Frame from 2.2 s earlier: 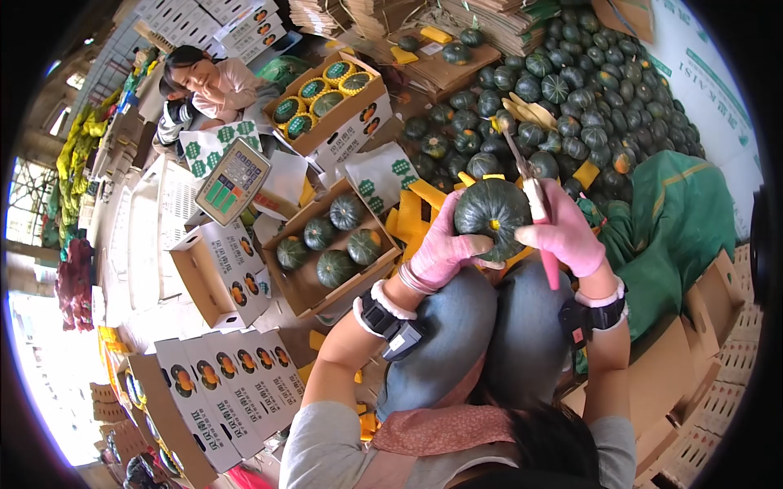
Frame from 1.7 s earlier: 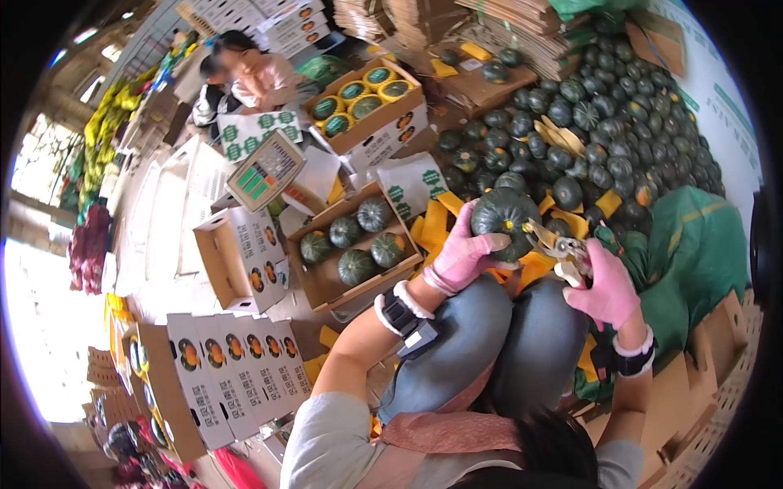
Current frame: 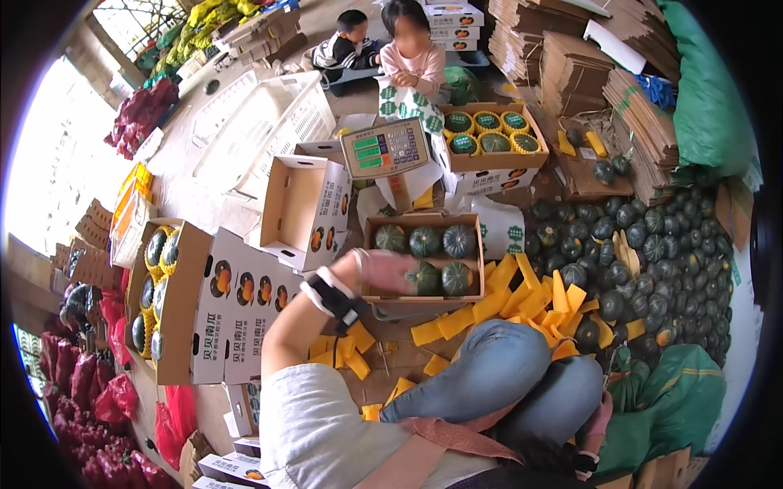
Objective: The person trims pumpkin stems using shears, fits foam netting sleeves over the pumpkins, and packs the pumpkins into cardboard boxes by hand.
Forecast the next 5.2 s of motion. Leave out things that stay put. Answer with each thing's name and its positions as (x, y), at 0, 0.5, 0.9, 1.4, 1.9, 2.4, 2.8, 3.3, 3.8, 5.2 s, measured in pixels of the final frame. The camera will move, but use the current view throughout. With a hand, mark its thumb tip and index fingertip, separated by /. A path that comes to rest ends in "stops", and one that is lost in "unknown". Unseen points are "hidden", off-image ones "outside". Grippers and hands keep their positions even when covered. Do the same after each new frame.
pruning shears with pink handles: hidden hidden (615, 394) (656, 347) (670, 310) (661, 281) (638, 281) (605, 336) (619, 412) (578, 377)
green ribbed pumpkin: hidden hidden (658, 304) (658, 304) (654, 304) (649, 281) (620, 278) (529, 271) (388, 272) (391, 269)
left hand: (412, 281)/(410, 266) (458, 343)/(465, 323) (493, 338)/(500, 332) (493, 296)/(495, 287) (491, 289)/(487, 276) (500, 302)/(494, 289) (533, 290)/(531, 280) (529, 272)/(531, 257) (400, 280)/(388, 273) (390, 285)/(381, 251)
right hand: (594, 391)/(594, 389) (586, 404)/(584, 400) (597, 399)/(599, 399) (648, 337)/(644, 339) (662, 300)/(660, 317) (649, 287)/(659, 289) (626, 283)/(631, 276) (592, 348)/(603, 324) (606, 407)/(618, 402) (572, 381)/(574, 384)

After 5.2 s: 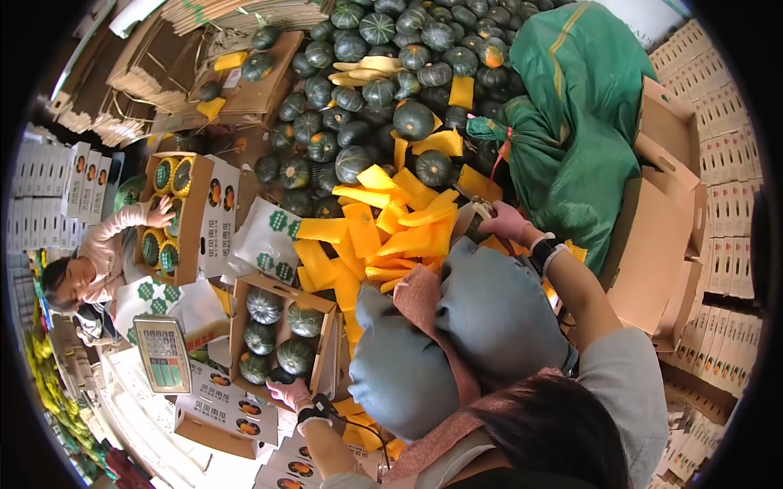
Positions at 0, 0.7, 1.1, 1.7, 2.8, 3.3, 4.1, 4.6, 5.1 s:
pruning shears with pink handles: (481, 211) (568, 131) (513, 153) (491, 139) (510, 182) (526, 178) (510, 191) hidden hidden
green ribbed pumpkin: (281, 380) (277, 375) (264, 339) (385, 131) hidden hidden hidden hidden hidden
small dark green pumpkin: hidden (492, 153) (491, 154) (469, 157) (287, 384) (289, 390) (291, 377) (291, 385) (291, 385)
left hand: (299, 379)/(264, 379) (289, 378)/(265, 380) (274, 343)/(248, 351) (386, 191)/(360, 168) (282, 386)/(271, 384) (281, 408)/(259, 411) (306, 378)/(271, 374) (303, 408)/(268, 406) outside
right hand: (481, 226)/(488, 217) (554, 136)/(559, 134) (496, 155)/(502, 165) (481, 149)/(467, 153) (512, 197)/(495, 191) (526, 199)/(513, 199) (499, 205)/(509, 204) (434, 203)/(429, 175) (428, 174)/(449, 170)

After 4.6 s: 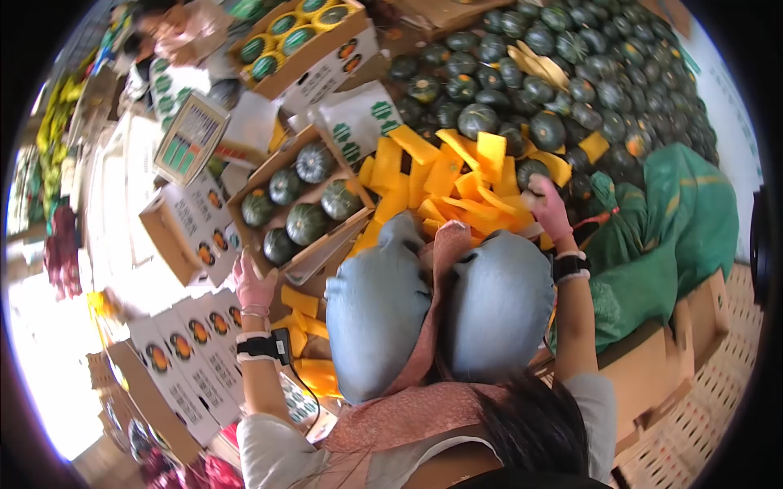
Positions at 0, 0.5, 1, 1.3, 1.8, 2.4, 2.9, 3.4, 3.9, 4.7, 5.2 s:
yellow foam net sleeve: hidden (538, 177) (398, 415) (373, 389) (303, 278) (324, 280) (339, 281) (348, 313) (352, 310) (354, 314) (364, 338)
left hand: (274, 272)/(245, 247) (239, 397)/(215, 384) (434, 471)/(409, 433) (362, 410)/(368, 395) (315, 310)/(301, 301) (328, 302)/(315, 282) (339, 304)/(333, 284) (301, 317)/(338, 297) (326, 335)/(338, 308) (349, 312)/(338, 306) (338, 350)/(364, 335)
right hand: (523, 200)/(533, 178) (541, 175)/(555, 186) (425, 436)/(412, 407) (395, 424)/(373, 355) (316, 286)/(314, 274) (327, 288)/(326, 277) (354, 287)/(356, 276) (384, 297)/(362, 283) (382, 314)/(363, 297) (348, 312)/(338, 289) (374, 319)/(368, 314)

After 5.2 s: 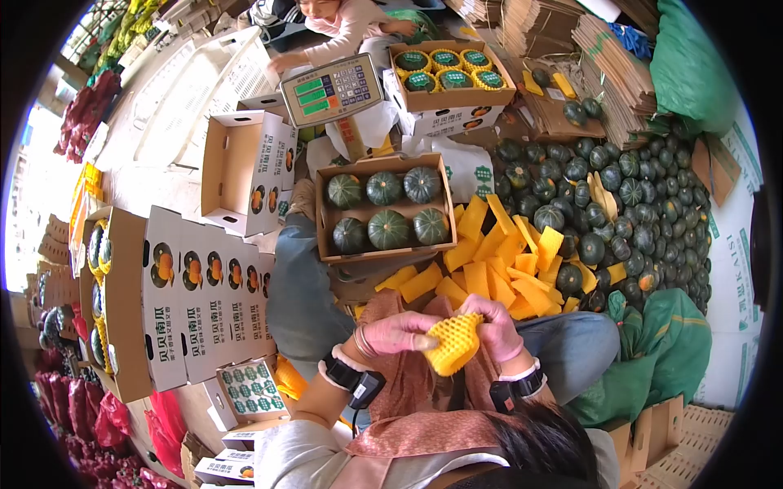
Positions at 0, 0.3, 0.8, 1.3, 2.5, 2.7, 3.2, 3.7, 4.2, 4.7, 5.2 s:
large green striped pumpkin: (388, 229) (388, 229) (388, 229) (395, 238) (429, 248) (434, 250) (455, 244) (440, 244) (439, 235) stops
yellow foam net sleeve: (453, 342) (425, 315) (416, 279) (422, 279) (431, 244) (435, 246) (456, 240) (441, 239) (440, 234) (445, 223) (445, 221)
open brown cardboard box: (385, 207) (385, 207) (385, 208) (392, 221) stops
left hand: (430, 345)/(448, 341) (400, 277)/(418, 276) (413, 256)/(405, 250) (400, 237)/(402, 228) (423, 228)/(419, 222) (425, 231)/(423, 227) (444, 226)/(442, 223) (431, 223)/(430, 221) (420, 210)/(421, 215) (434, 232)/(426, 214) (436, 253)/(433, 212)
right hand: (467, 329)/(466, 323) (451, 306)/(431, 304) (418, 252)/(419, 247) (433, 276)/(422, 281) (447, 233)/(446, 234) (451, 240)/(457, 235) (474, 235)/(479, 229) (461, 229)/(463, 230) (463, 207)/(468, 211) (463, 228)/(473, 216) (466, 245)/(463, 217)

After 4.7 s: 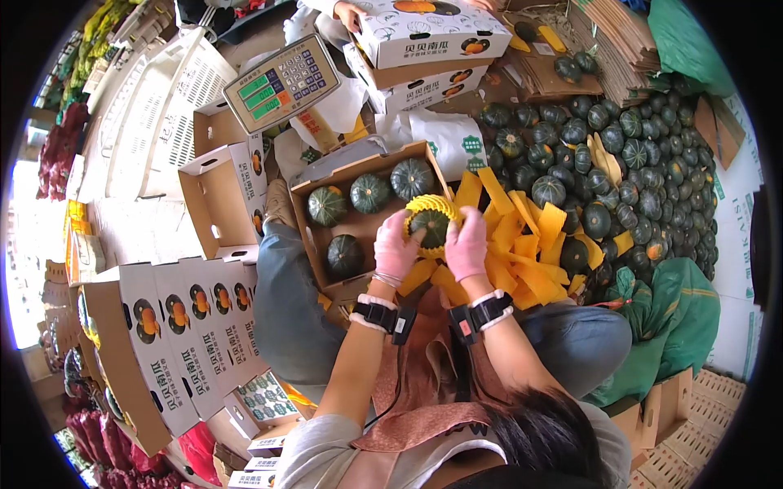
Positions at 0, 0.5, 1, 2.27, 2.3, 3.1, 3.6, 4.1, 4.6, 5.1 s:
large green striped pumpkin: (431, 226) (433, 225) (430, 225) (386, 236) stops
green ribbed pumpkin: (369, 193) (369, 193) (369, 193) (369, 188) (369, 188) (407, 225) stops
yellow foam net sleeve: (432, 218) (432, 212) (428, 212) (385, 237) stops
yellow foam net sleeve: hidden hidden (494, 193) (493, 187) (498, 188) (474, 282) (450, 312) (441, 297) (451, 321) (451, 332)
left hand: (420, 229)/(408, 210) (425, 251)/(416, 205) (424, 255)/(411, 204) (394, 203)/(379, 170) (394, 202)/(379, 169) (476, 293)/(462, 285) (439, 314)/(436, 299) (432, 305)/(436, 292) (444, 310)/(441, 307) (443, 317)/(442, 312)
right hand: (452, 222)/(462, 207) (458, 237)/(451, 206) (459, 238)/(449, 203) (495, 214)/(502, 201) (495, 213)/(501, 204) (485, 271)/(483, 270) (444, 313)/(458, 297) (462, 296)/(462, 280) (453, 311)/(449, 289) (447, 326)/(446, 308)

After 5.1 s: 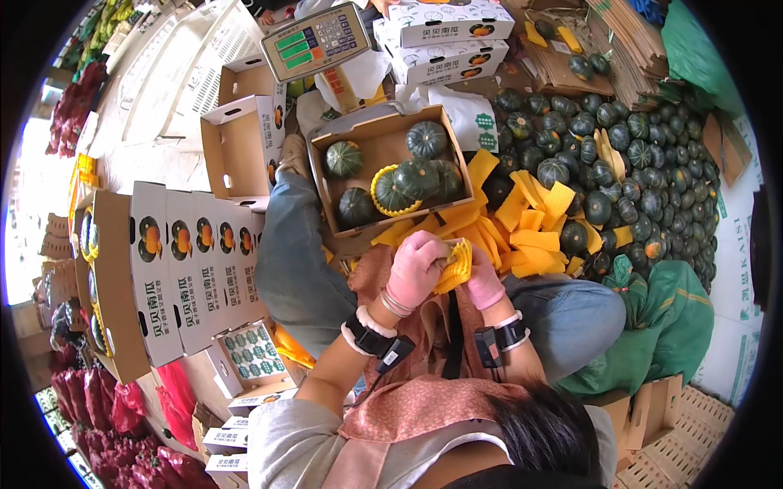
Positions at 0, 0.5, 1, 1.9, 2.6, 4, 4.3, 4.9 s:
green ribbed pumpkin: (417, 178) (417, 178) (417, 178) (370, 184) (409, 162) hidden (394, 194) (395, 189)
yellow foam net sleeve: (454, 265) (432, 272) (436, 243) (360, 209) (402, 203) (381, 208) (395, 193) (395, 189)
left hand: (446, 257)/(446, 249) (402, 229)/(418, 235) (416, 223)/(438, 242) (349, 192)/(352, 186) (385, 189)/(386, 191) (368, 189)/(371, 185) (377, 182)/(378, 179) (366, 163)/(358, 160)
right hand: (450, 263)/(449, 249) (451, 282)/(449, 275) (485, 208)/(461, 216) (370, 215)/(374, 208) (410, 194)/(416, 185) (384, 207)/(386, 201) (407, 185)/(413, 176) (423, 162)/(431, 161)

